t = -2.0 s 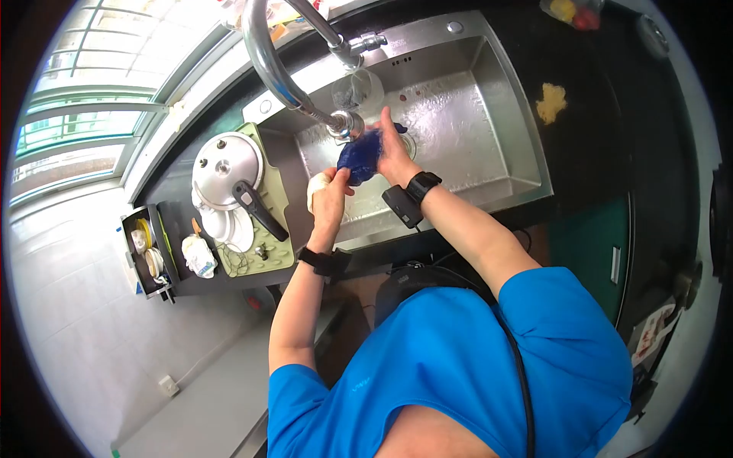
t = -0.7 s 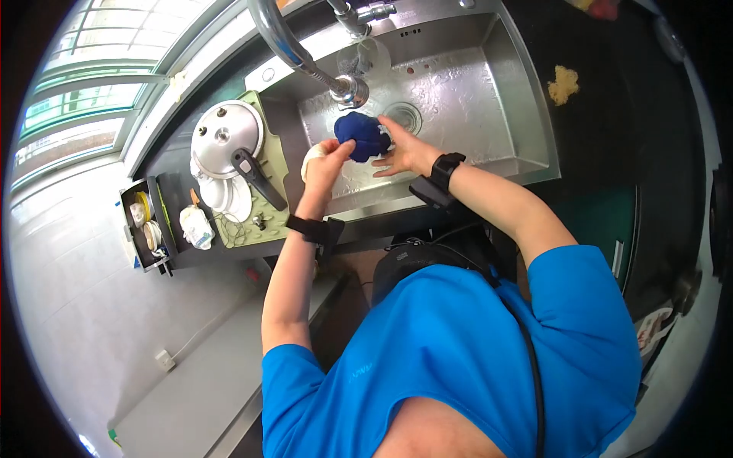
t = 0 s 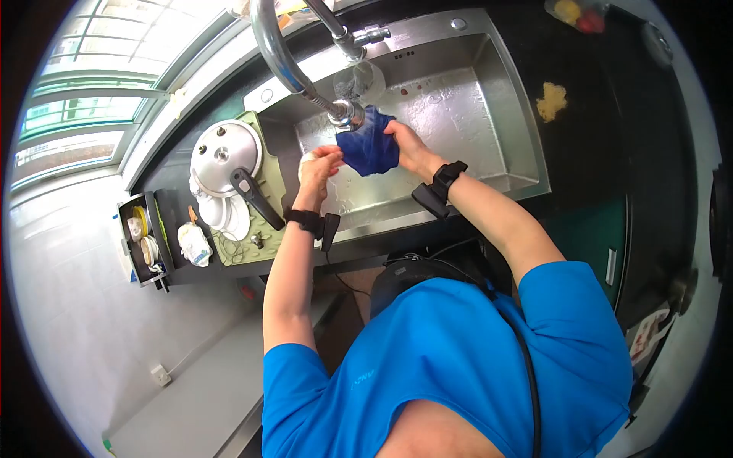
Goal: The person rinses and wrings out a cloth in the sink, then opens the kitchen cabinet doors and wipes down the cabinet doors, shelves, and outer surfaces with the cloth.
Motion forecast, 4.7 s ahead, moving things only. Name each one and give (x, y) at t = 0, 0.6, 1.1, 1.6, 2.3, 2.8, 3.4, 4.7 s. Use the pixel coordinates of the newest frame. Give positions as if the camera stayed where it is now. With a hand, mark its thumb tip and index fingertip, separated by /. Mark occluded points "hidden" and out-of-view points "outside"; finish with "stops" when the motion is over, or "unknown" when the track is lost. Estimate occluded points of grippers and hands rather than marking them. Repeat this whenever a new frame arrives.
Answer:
dark blue cloth: (370, 144) (372, 159) (363, 169) (360, 152) (372, 155) (363, 176) (356, 158) (362, 143)
left hand: (341, 148)/(339, 146) (357, 159)/(350, 153) (339, 167)/(341, 155) (347, 174)/(341, 167) (358, 153)/(363, 145) (349, 168)/(351, 153) (353, 151)/(346, 133) (353, 148)/(345, 132)
right hand: (385, 124)/(370, 126) (350, 129)/(350, 138) (346, 159)/(341, 154) (383, 136)/(376, 131) (371, 148)/(357, 135) (370, 152)/(357, 138) (361, 151)/(353, 141) (372, 115)/(359, 135)

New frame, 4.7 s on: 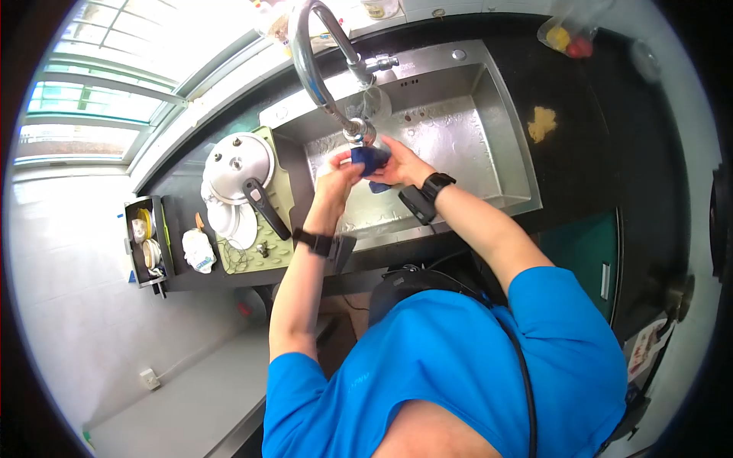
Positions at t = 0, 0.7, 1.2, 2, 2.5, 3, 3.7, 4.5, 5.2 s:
dark blue cloth: (369, 160) (371, 160) (379, 159) (393, 158) (411, 153) (425, 166) (421, 164) (416, 181) (415, 170)
left hand: (361, 163)/(355, 149) (320, 149)/(321, 143) (423, 96)/(430, 80) (400, 102)/(411, 75) (406, 183)/(431, 161) (408, 193)/(434, 184) (409, 167)/(394, 171) (402, 177)/(397, 192) (401, 184)/(419, 148)
right hand: (379, 136)/(366, 154) (380, 135)/(370, 147) (383, 123)/(365, 124) (397, 131)/(384, 136) (415, 148)/(402, 156) (447, 139)/(415, 142) (446, 125)/(438, 137) (434, 137)/(430, 152) (431, 150)/(417, 152)

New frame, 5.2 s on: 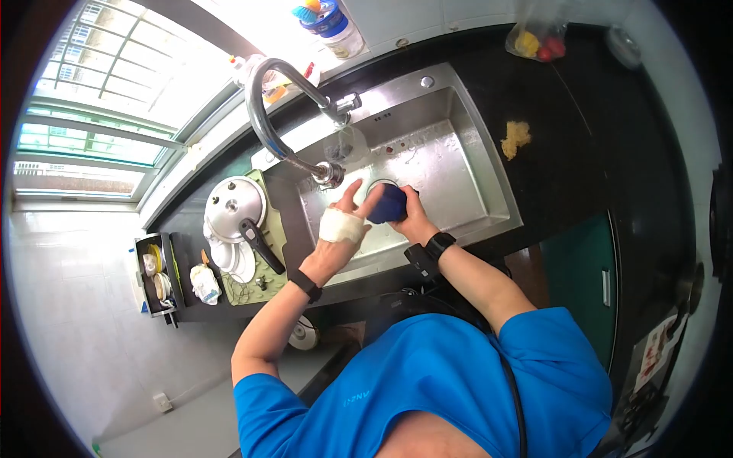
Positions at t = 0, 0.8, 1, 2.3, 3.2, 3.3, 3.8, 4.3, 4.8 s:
dark blue cloth: (388, 203) (386, 202) (388, 200) (397, 215) (360, 212) (357, 212) (356, 211) (318, 215) (245, 89)
left hand: (366, 220)/(376, 186) (380, 219)/(370, 210) (385, 218)/(374, 214) (389, 210)/(389, 221) (345, 212)/(341, 215) (343, 216)/(337, 215) (347, 253)/(314, 194) (288, 231)/(297, 217) (211, 111)/(217, 94)
right hand: (402, 182)/(390, 185) (400, 170)/(389, 178) (409, 161)/(395, 177) (408, 173)/(407, 185) (375, 223)/(373, 196) (377, 215)/(374, 190) (347, 248)/(335, 216) (357, 212)/(348, 199) (266, 93)/(265, 77)

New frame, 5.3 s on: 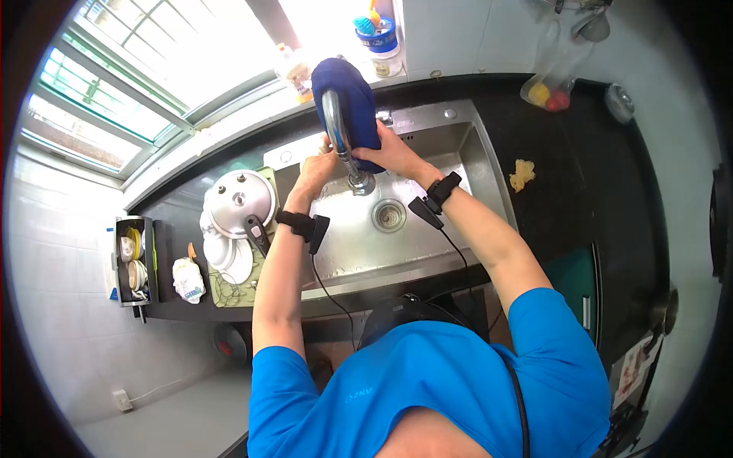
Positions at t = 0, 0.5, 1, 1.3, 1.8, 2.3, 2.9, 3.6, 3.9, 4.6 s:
dark blue cloth: (353, 105) (363, 110) (378, 147) (377, 148) (376, 137) (390, 140) (380, 122) (392, 129) (383, 120) (385, 114)
left hand: (339, 145)/(338, 141) (345, 155)/(349, 148) (371, 183)/(392, 177) (396, 176)/(394, 163) (402, 170)/(399, 171) (430, 178)/(426, 156) (438, 152)/(425, 152) (428, 152)/(421, 137) (422, 141)/(410, 137) (428, 137)/(415, 136)
right hand: (354, 147)/(355, 117) (385, 154)/(387, 134) (412, 184)/(398, 207) (426, 183)/(392, 213) (418, 186)/(419, 165) (438, 163)/(426, 201) (426, 180)/(428, 137) (431, 141)/(414, 165) (435, 167)/(442, 117) (423, 138)/(425, 114)

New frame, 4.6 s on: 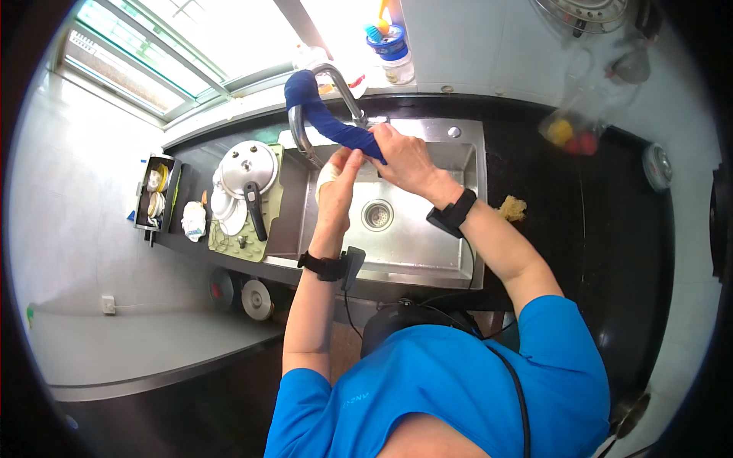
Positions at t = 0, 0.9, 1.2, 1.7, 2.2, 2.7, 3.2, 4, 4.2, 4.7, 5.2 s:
dark blue cloth: (332, 125) (338, 126) (337, 124) (340, 124) (342, 123) (345, 128) (337, 136) (358, 152) (368, 152) (362, 150) (357, 128)
left hand: (364, 152)/(364, 149) (360, 139)/(362, 128) (362, 136)/(362, 133) (363, 134)/(362, 132) (330, 141)/(316, 140) (328, 139)/(320, 142) (322, 141)/(316, 142) (338, 150)/(356, 132) (339, 147)/(357, 133) (353, 138)/(367, 120) (343, 132)/(355, 112)
right hand: (368, 152)/(375, 129) (378, 172)/(382, 137) (388, 167)/(380, 126) (379, 156)/(379, 126) (364, 150)/(377, 135) (367, 126)/(361, 159) (361, 136)/(345, 159) (363, 128)/(361, 153) (366, 128)/(362, 149) (355, 167)/(376, 128) (353, 127)/(366, 103)

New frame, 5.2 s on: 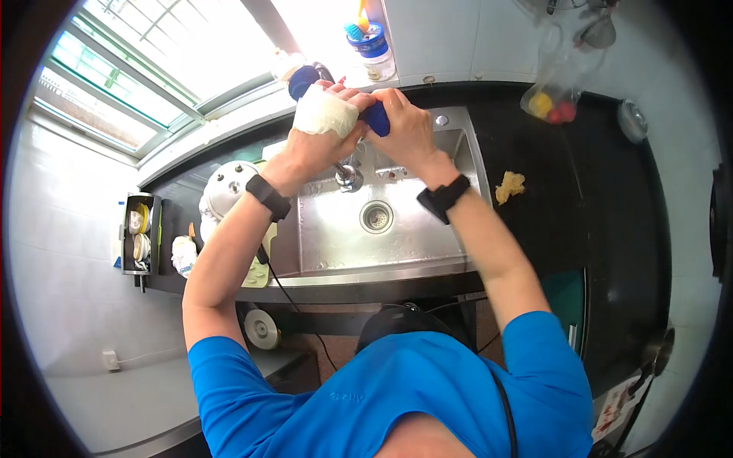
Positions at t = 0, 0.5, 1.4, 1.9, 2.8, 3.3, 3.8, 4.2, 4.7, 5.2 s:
dark blue cloth: (372, 116) (409, 149) (383, 107) (337, 112) (318, 119) (315, 124) (311, 128) (311, 129) (309, 128) (299, 144)
left hand: (359, 121)/(371, 98) (368, 136)/(400, 110) (378, 124)/(386, 97) (340, 131)/(320, 88) (312, 130)/(302, 117) (304, 131)/(294, 115) (298, 130)/(289, 114) (296, 130)/(288, 115) (292, 130)/(284, 115) (270, 99)/(279, 73)
right hand: (365, 117)/(379, 90) (390, 141)/(367, 107) (390, 105)/(397, 79) (360, 137)/(363, 91) (334, 128)/(355, 138) (328, 123)/(333, 153) (326, 121)/(322, 150) (324, 120)/(318, 149) (328, 169)/(333, 140) (297, 120)/(299, 88)

